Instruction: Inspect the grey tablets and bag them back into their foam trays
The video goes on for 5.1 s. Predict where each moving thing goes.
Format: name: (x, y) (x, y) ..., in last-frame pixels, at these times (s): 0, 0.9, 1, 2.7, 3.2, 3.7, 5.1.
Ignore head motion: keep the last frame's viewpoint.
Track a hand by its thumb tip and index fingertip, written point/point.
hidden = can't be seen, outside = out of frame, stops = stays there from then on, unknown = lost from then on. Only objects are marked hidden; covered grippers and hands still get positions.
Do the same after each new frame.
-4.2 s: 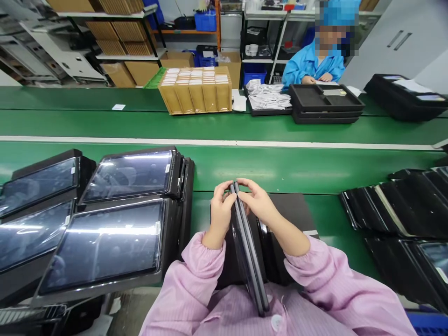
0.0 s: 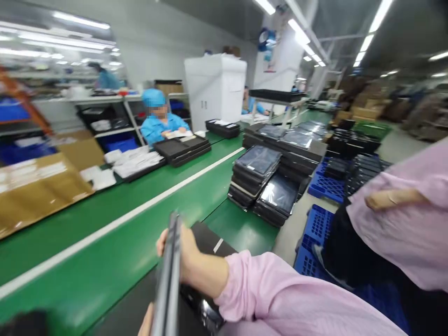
grey tablet: (174, 275) (166, 324) outside (181, 286) (181, 286) (181, 286) hidden
grey tablet: (165, 275) hidden hidden outside outside outside (211, 268)
black foam tray: (130, 313) (130, 313) (130, 313) (130, 313) hidden hidden (220, 269)

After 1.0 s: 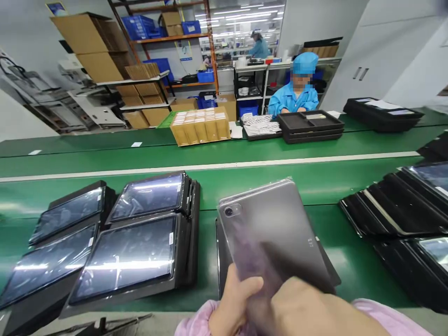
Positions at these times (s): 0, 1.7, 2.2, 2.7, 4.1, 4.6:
grey tablet: (273, 243) (303, 230) (303, 230) (303, 230) hidden (298, 218)
grey tablet: hidden (271, 235) (248, 237) (236, 230) (314, 238) (322, 235)
black foam tray: (223, 252) (223, 252) hidden hidden (318, 247) (311, 224)
black foam tray: (329, 266) (329, 266) (329, 266) (329, 266) (329, 266) (329, 205)
left hand: (262, 280)/(260, 264) (253, 276)/(250, 263) (242, 274)/(241, 259) (234, 267)/(236, 246) (296, 246)/(280, 231) unknown

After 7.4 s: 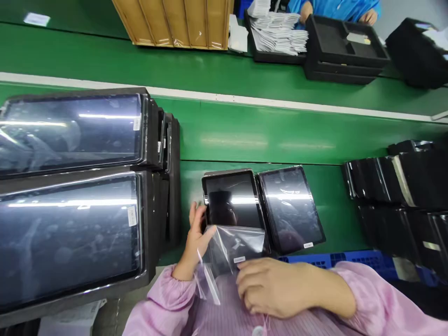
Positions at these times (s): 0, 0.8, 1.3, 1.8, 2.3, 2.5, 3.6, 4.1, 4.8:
grey tablet: (234, 210) (235, 215) (234, 205) (234, 205) (234, 205) (234, 205) hidden hidden (263, 278)
grey tablet: (290, 209) (290, 209) (290, 209) (290, 209) (290, 209) (290, 209) (277, 206) (226, 214) (247, 246)
left hand: (215, 225)/(207, 211) (212, 185)/(207, 177) (269, 227)/(269, 214) (279, 231)/(281, 230) (266, 208)/(272, 187) (261, 210)/(270, 192) unknown
right hand: (247, 271)/(248, 285) (247, 172)/(247, 179) (296, 168)/(291, 164) unknown

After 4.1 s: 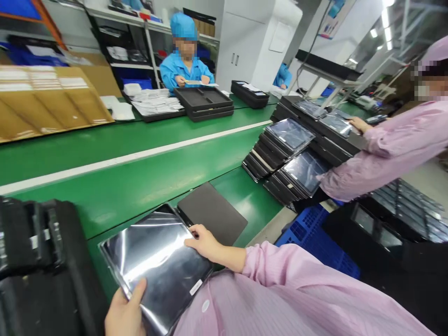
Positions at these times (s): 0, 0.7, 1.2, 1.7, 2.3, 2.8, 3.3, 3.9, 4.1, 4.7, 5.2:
grey tablet: hidden (166, 290) (173, 290) (195, 244) (177, 258) (169, 257) (174, 252) (167, 245) (177, 263) (182, 233) (192, 235)
grey tablet: (158, 266) (161, 280) (170, 279) (187, 259) (171, 264) (164, 263) (167, 259) (160, 253) (168, 271) (174, 239) (184, 241)
left hand: (145, 276)/(141, 279) (135, 324)/(119, 293) outside/(129, 309) (145, 231)/(137, 227) (144, 219)/(141, 210) (145, 225)/(137, 212) (150, 225)/(138, 207) (148, 257)/(143, 227) (129, 226)/(141, 205) (132, 203)/(146, 192) (138, 210)/(153, 200)
right hand: (180, 245)/(186, 233) (184, 275)/(172, 256) (189, 262)/(177, 262) (183, 253)/(177, 227) (144, 215)/(140, 209) (146, 224)/(139, 211) (149, 226)/(141, 205) (163, 230)/(149, 213) (146, 208)/(131, 201) (147, 198)/(134, 193) (152, 199)/(140, 195)

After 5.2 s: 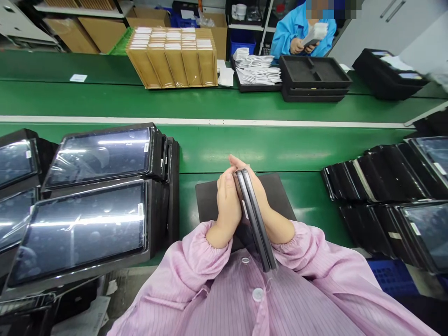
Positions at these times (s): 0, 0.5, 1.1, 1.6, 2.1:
grey tablet: (259, 219) (271, 202) (268, 194) (268, 197) (266, 194)
grey tablet: (252, 221) (257, 205) (251, 198) stops
left hand: (226, 174)/(237, 169) (229, 163)/(236, 177) (225, 158)/(229, 176) (231, 163)/(236, 178) (226, 160)/(230, 176)
right hand: (240, 170)/(229, 160) (255, 182)/(247, 176) (272, 198)/(258, 190) (264, 213)/(257, 209) (265, 207)/(253, 196)

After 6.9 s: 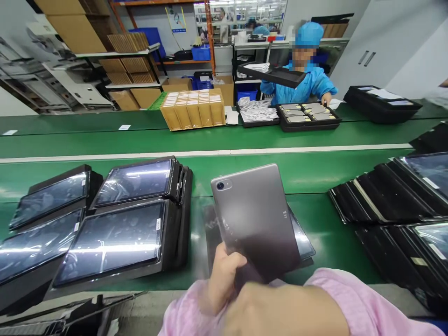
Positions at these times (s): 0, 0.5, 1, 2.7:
grey tablet: (301, 238) (301, 238) (301, 238) (299, 193)
grey tablet: (255, 224) (241, 226) (229, 242) (280, 214)
black foam tray: (214, 233) (214, 233) (214, 233) (352, 194)
black foam tray: (302, 257) (302, 257) (302, 257) (297, 185)
left hand: (242, 263)/(243, 250) (253, 254)/(250, 228) (215, 241)/(208, 236) (279, 219)/(268, 211)

